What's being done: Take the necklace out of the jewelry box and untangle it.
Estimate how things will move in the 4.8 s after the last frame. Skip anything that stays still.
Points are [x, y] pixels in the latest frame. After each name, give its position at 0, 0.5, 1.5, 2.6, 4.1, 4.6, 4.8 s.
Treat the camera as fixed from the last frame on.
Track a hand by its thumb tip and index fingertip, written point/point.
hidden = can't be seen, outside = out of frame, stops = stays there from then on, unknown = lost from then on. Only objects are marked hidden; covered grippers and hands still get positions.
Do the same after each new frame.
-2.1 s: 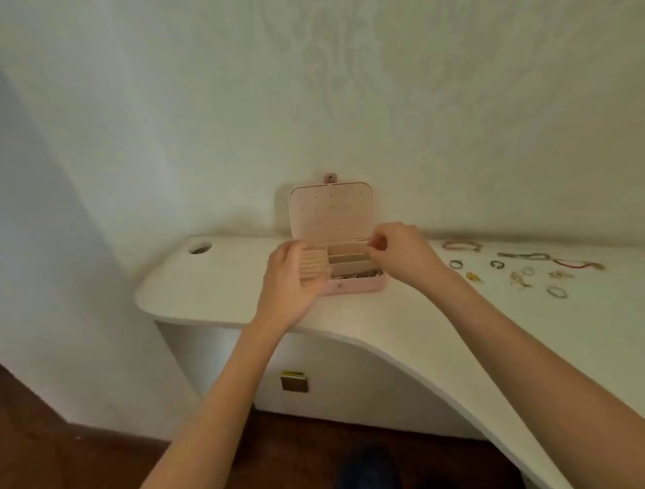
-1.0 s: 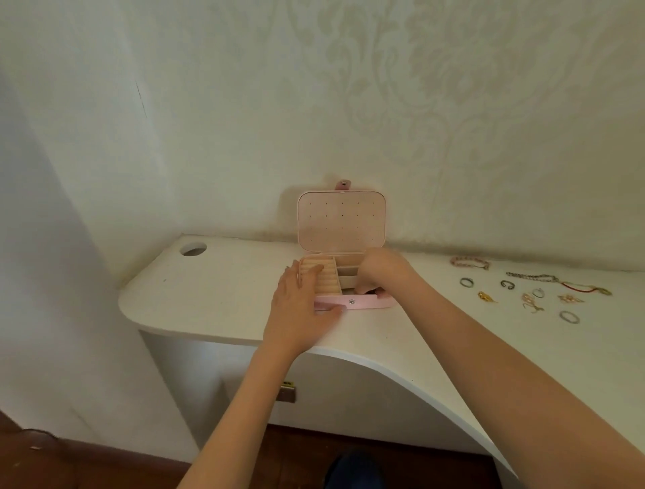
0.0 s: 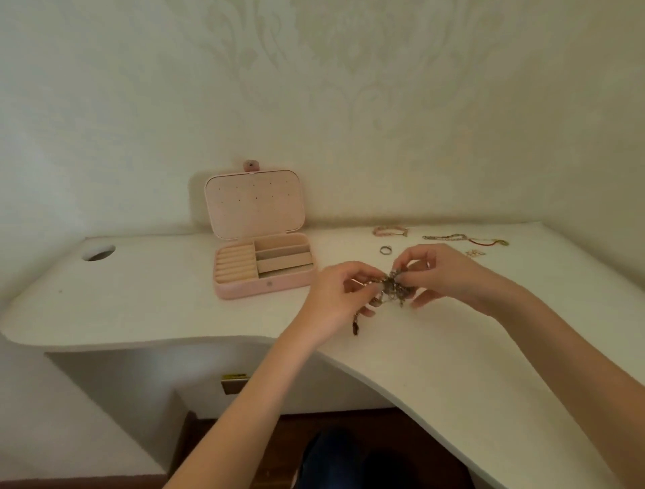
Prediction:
tangled bunch of necklaces: [391, 288] [384, 310] [383, 310] [408, 307] [410, 301] [412, 293] [416, 296]
left hand: [377, 285]/[385, 276] [296, 256]/[309, 248] [283, 269]/[285, 261] [397, 307]/[410, 290] [418, 335]/[407, 289] [415, 340]/[419, 308] [426, 336]/[418, 277]
right hand: [397, 281]/[394, 280] [393, 300]/[390, 297] [394, 300]/[388, 299] [423, 286]/[408, 280] [424, 302]/[408, 280] [446, 299]/[434, 303] [439, 307]/[424, 304]

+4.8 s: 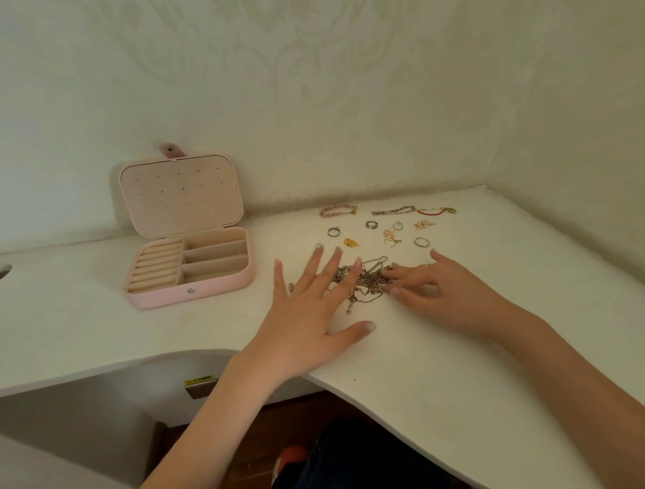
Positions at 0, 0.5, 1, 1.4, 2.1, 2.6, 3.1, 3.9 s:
tangled bunch of necklaces: [363, 280] [352, 278] [342, 281] [357, 281] [366, 276] [349, 284] [345, 275] [391, 276]
left hand: [374, 323]/[364, 260] [369, 322]/[371, 278] [368, 327]/[374, 285] [336, 297]/[339, 256] [296, 297]/[318, 268] [313, 292]/[325, 274] [308, 287]/[293, 273] [381, 266]/[385, 239]
right hand: [388, 289]/[374, 287] [385, 281]/[375, 283] [340, 266]/[341, 265] [367, 252]/[358, 246] [300, 312]/[306, 285] [397, 293]/[385, 290] [527, 278]/[518, 271] [452, 277]/[446, 268]

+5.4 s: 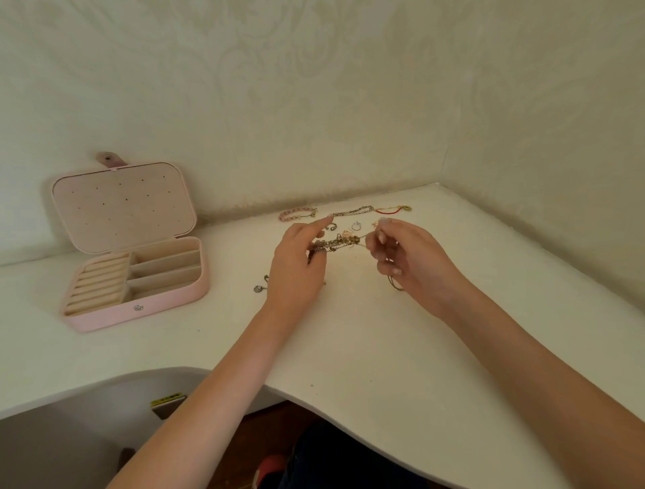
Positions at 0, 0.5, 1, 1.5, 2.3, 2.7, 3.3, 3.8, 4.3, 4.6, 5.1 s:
tangled bunch of necklaces: [338, 243] [354, 256] [342, 270] [340, 256] [336, 263] [334, 265] [338, 269] [346, 270] [352, 267] [352, 270] [337, 276]
left hand: [313, 251]/[332, 215] [361, 258]/[351, 242] [336, 244]/[342, 248] [348, 266]/[335, 198] [339, 249]/[339, 244] [323, 232]/[325, 236] [342, 244]/[342, 247] [345, 246]/[344, 255] [345, 250]/[346, 260] [349, 256]/[347, 257] [322, 237]/[320, 241]
right hand: [377, 224]/[382, 242] [364, 236]/[338, 231] [380, 239]/[379, 253] [383, 257]/[350, 263] [347, 304]/[355, 216] [355, 309]/[359, 224] [355, 246]/[352, 244] [355, 247]/[360, 255] [363, 244]/[362, 256] [370, 240]/[375, 254] [395, 212]/[417, 236]

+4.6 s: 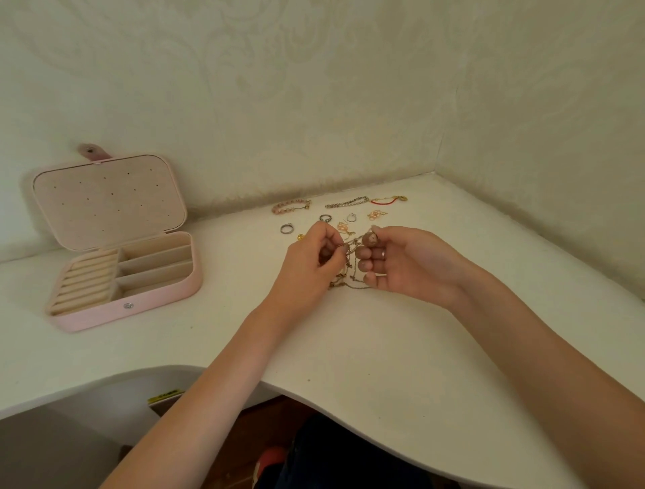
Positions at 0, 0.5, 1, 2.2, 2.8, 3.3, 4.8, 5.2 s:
tangled bunch of necklaces: [348, 262] [332, 268] [332, 271] [335, 267] [323, 273] [317, 277] [345, 277] [341, 279]
left hand: [344, 248]/[343, 249] [317, 229]/[315, 233] [309, 222]/[326, 229] [313, 216]/[308, 253] [294, 209]/[325, 220] [313, 210]/[341, 210] [353, 245]/[356, 241] [341, 254]/[352, 253]
right hand: [366, 231]/[372, 244] [391, 201]/[414, 226] [388, 238]/[388, 256] [422, 203]/[414, 216] [363, 256]/[365, 263] [316, 271]/[318, 271] [371, 222]/[371, 235] [395, 198]/[388, 211]

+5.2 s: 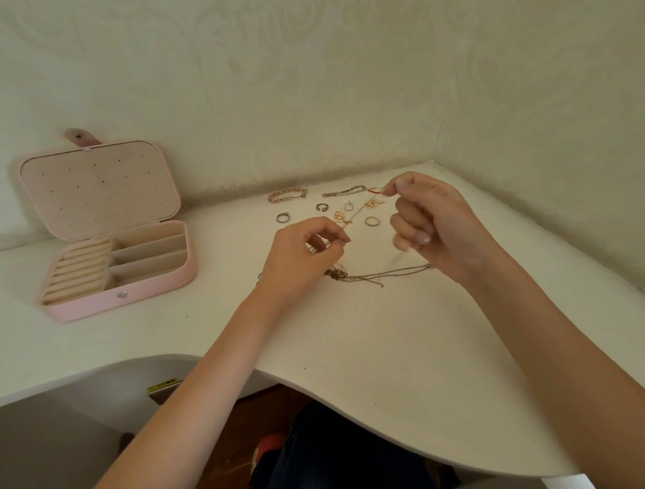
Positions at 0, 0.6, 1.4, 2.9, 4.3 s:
tangled bunch of necklaces: [338, 268] [328, 261] [322, 264] [329, 262] [400, 244]
left hand: [337, 243]/[349, 242] [325, 216]/[330, 229] [321, 207]/[339, 216] [294, 227]/[298, 226] [448, 213]/[426, 184]
right hand: [393, 186]/[385, 198] [459, 159]/[450, 160] [364, 236]/[363, 226] [467, 250]/[465, 245] [469, 132]/[448, 139]

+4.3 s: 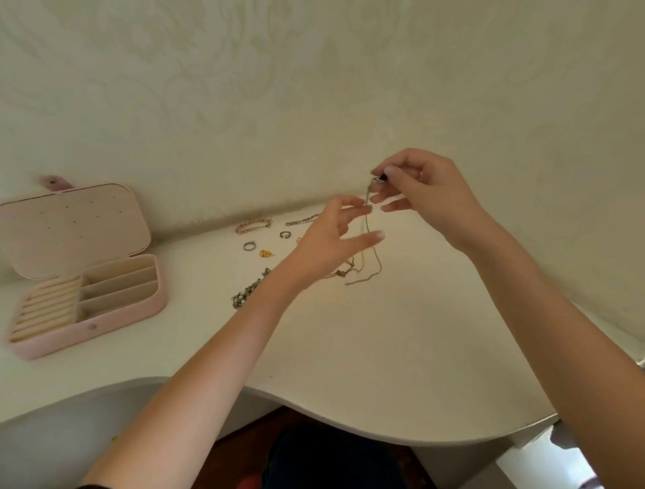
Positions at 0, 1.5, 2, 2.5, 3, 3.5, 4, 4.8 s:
tangled bunch of necklaces: [348, 260] [276, 284] [269, 289] [267, 290] [329, 274] [278, 285] [279, 283] [306, 267]
left hand: [383, 232]/[366, 209] [291, 246]/[295, 262] [260, 259]/[260, 270] [234, 256]/[243, 247] [329, 258]/[334, 237] [362, 257]/[371, 269] [334, 233]/[346, 242] [327, 238]/[342, 239]
right hand: [390, 168]/[375, 174] [433, 109]/[419, 115] [442, 132]/[427, 138] [439, 149]/[424, 155] [377, 125]/[362, 131] [405, 129]/[388, 136] [346, 244]/[341, 263] [382, 200]/[372, 220]

